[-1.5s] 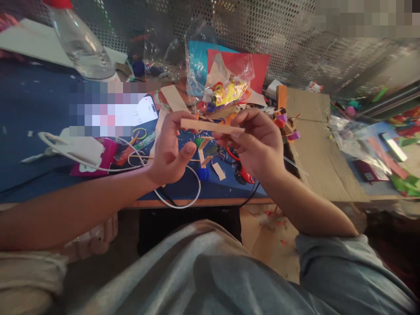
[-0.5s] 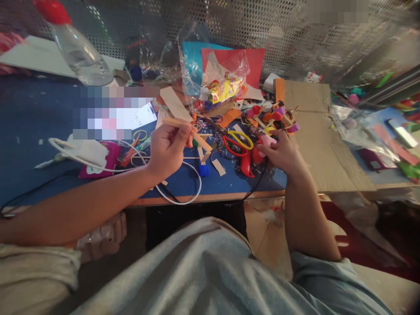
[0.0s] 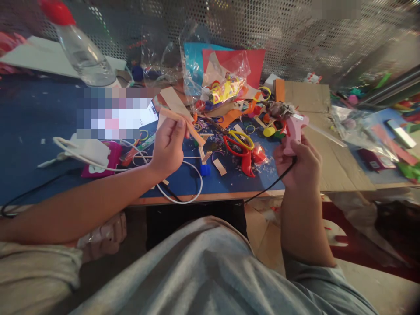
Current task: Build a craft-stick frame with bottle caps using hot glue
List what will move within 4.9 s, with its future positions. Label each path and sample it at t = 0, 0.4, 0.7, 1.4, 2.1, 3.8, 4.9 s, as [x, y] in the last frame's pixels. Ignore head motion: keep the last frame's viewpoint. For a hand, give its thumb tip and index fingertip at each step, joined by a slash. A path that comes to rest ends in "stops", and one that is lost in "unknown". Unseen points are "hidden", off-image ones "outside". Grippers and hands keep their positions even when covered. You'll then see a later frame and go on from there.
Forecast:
tan cardboard strip: [191, 127] [189, 125] [187, 125] [177, 113] [167, 101] [183, 106] [193, 107]
pink hot glue gun: [294, 128] [283, 102] [259, 90] [242, 118] [255, 103] [247, 109] [253, 106]
yellow rubber band: [264, 94] [271, 42] hidden hidden [176, 106] hidden hidden
right hand: [287, 141]/[291, 136] [260, 121]/[267, 116] [241, 109]/[254, 108] [231, 136]/[237, 137] [239, 127]/[247, 123] [231, 140]/[239, 121] [235, 136]/[234, 117]

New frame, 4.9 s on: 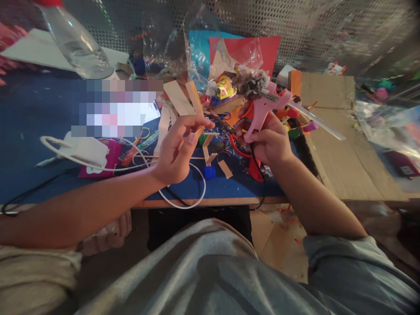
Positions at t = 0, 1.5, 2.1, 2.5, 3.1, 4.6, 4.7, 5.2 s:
tan cardboard strip: [196, 102] [214, 131] [220, 135] [221, 139] [218, 137] [208, 123] [210, 126] [211, 132]
pink hot glue gun: [266, 101] [269, 107] [264, 117] [260, 118] [265, 119] [276, 124] [273, 127] [272, 127]
left hand: [194, 140]/[210, 125] [204, 148]/[207, 144] [211, 160]/[220, 159] [211, 167]/[231, 169] [206, 151]/[218, 133] [211, 149]/[204, 121] [213, 152]/[207, 123] [208, 150]/[210, 126]
right hand: [244, 136]/[244, 114] [237, 132]/[235, 141] [228, 131]/[234, 130] [226, 135]/[230, 138] [228, 131]/[235, 124] [251, 141]/[250, 142] [249, 142]/[248, 145] [250, 139]/[250, 146]

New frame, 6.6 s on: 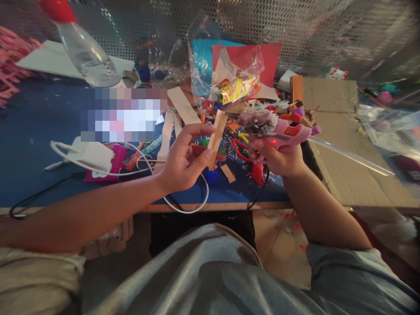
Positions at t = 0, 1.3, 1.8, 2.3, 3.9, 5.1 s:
pink hot glue gun: [277, 132] hidden hidden [277, 140] [280, 140] [275, 142]

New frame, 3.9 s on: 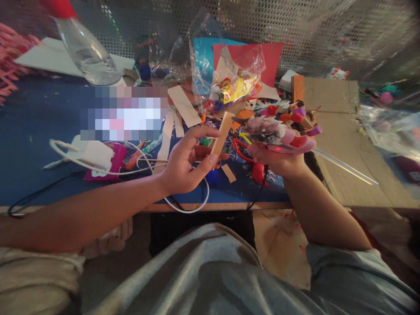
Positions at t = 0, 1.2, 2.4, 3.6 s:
tan cardboard strip: [221, 137] [220, 136] [218, 135] [214, 127]
pink hot glue gun: [282, 140] [277, 142] [271, 146] [263, 151]
left hand: [218, 160]/[221, 138] [215, 160]/[218, 137] [210, 160]/[217, 133] [210, 158]/[210, 125]
right hand: [244, 149]/[242, 131] [242, 152]/[240, 136] [242, 158]/[238, 141] [239, 165]/[229, 150]

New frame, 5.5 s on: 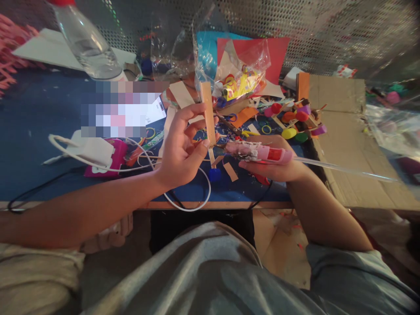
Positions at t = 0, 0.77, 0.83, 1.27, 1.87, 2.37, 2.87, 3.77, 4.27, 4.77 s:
tan cardboard strip: [209, 115] [211, 117] [211, 117] [212, 122] [211, 123] [211, 121] [208, 118] [206, 116] [205, 117] [200, 131]
pink hot glue gun: [261, 153] hidden hidden hidden [278, 142] hidden hidden [303, 153] [296, 156] [296, 156]
left hand: [212, 151]/[204, 109] [213, 149]/[208, 111] [213, 149]/[209, 112] [215, 147]/[213, 119] [218, 150]/[214, 120] [217, 149]/[205, 116] [214, 143]/[203, 113] [211, 141]/[199, 109] [214, 140]/[200, 111] [217, 144]/[205, 120]
right hand: [238, 166]/[231, 152] [244, 164]/[239, 145] [243, 164]/[238, 145] [244, 159]/[240, 142] [246, 153]/[244, 143] [254, 166]/[253, 151] [250, 170]/[252, 142] [290, 154]/[285, 151] [296, 150]/[296, 155] [215, 154]/[220, 138]

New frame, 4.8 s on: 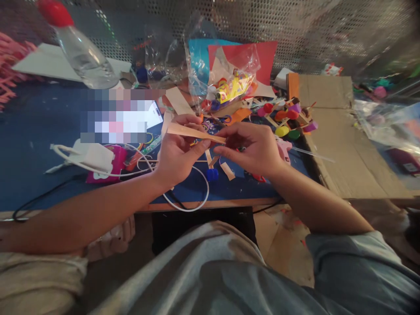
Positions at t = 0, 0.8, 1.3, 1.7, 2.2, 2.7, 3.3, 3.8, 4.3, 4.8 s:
tan cardboard strip: [195, 134] [203, 140] [211, 145] [216, 146] [221, 147] [224, 147] [227, 144] [226, 144] [219, 148] [218, 146]
left hand: [212, 145]/[199, 123] [215, 147]/[208, 139] [223, 150]/[213, 146] [224, 152]/[217, 146] [223, 151]/[219, 147] [220, 149]/[220, 145] [219, 147]/[220, 144] [220, 147]/[216, 146] [218, 146]/[215, 148] [216, 141]/[216, 147]
right hand: [210, 155]/[214, 139] [221, 150]/[227, 145] [221, 152]/[222, 147] [218, 156]/[222, 150] [219, 155]/[222, 150] [219, 155]/[223, 149] [221, 150]/[225, 146] [220, 150]/[221, 148] [216, 158]/[218, 153] [217, 153]/[221, 152]

